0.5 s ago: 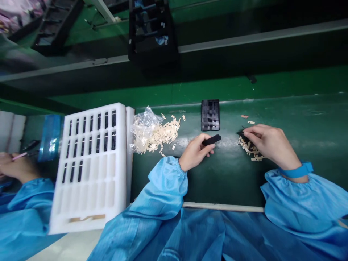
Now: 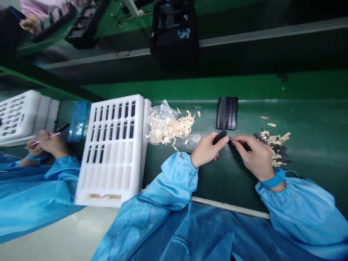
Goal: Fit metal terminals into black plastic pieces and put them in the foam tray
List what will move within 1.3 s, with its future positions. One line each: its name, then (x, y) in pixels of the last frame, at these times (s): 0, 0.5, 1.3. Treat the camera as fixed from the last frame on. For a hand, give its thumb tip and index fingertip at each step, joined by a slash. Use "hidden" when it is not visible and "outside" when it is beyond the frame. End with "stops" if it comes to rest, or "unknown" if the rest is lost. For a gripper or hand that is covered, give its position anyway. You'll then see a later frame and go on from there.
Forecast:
long black plastic piece: (220, 137) (218, 137) (212, 132)
left hand: (229, 139)/(221, 144) (225, 139)/(221, 142) (212, 134)/(212, 135)

